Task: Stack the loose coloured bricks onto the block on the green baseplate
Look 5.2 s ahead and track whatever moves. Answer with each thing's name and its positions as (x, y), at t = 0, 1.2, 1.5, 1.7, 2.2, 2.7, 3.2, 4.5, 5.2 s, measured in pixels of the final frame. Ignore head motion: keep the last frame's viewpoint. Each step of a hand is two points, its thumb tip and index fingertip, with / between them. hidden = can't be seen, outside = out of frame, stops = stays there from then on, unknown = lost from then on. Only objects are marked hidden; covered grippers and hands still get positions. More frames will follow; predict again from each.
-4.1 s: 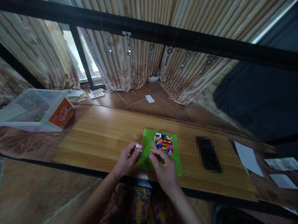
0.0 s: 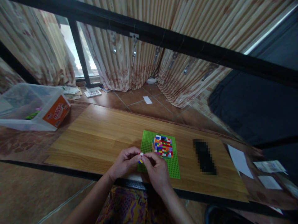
small pink brick: hidden hidden (143, 159) (163, 151) (168, 139) (167, 139) (168, 138) hidden hidden
left hand: (142, 157)/(142, 159) (141, 158)/(141, 159) (141, 157)/(141, 158) (141, 156)/(140, 158) (140, 154)/(139, 155) stops
right hand: (143, 157)/(141, 158) (142, 159)/(139, 163) (146, 159)/(143, 161) (164, 153)/(162, 153) (170, 140)/(166, 141) (169, 139)/(165, 140) (171, 135)/(167, 135) (141, 152)/(139, 155) (172, 141)/(170, 140)

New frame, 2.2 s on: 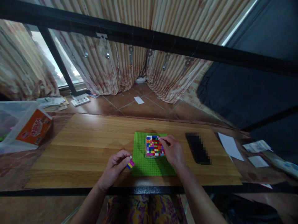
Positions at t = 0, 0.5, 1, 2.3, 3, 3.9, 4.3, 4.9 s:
right hand: (161, 139)/(158, 140) (159, 138)/(156, 140) (161, 134)/(158, 135) (132, 157)/(131, 160) (162, 140)/(160, 139) (161, 137)/(156, 138) (158, 137)/(156, 138) (157, 139)/(156, 139)

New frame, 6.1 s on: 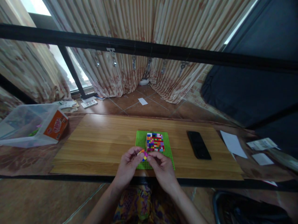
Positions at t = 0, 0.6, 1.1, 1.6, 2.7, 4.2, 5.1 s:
bunch of small coloured bricks: (143, 154) (145, 156) (149, 159) (141, 158) (135, 156) (133, 153) (131, 154)
small magenta brick: hidden hidden hidden (162, 147) (161, 135) hidden hidden
left hand: (145, 154)/(144, 153) (149, 156)/(148, 159) (149, 157)/(149, 160) (142, 153)/(141, 157) (135, 153)/(135, 156) (134, 157)/(134, 153) (132, 156)/(132, 156)
right hand: (148, 157)/(146, 160) (150, 158)/(149, 162) (151, 158)/(150, 162) (163, 148)/(161, 148) (161, 136)/(162, 134) (135, 153)/(133, 150) (166, 134)/(164, 132)

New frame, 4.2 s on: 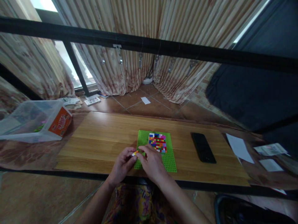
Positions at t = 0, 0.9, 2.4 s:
small blue brick: hidden (171, 132) (162, 134)
right hand: (138, 153)/(136, 150) (171, 135)/(168, 133) (161, 134)/(161, 134)

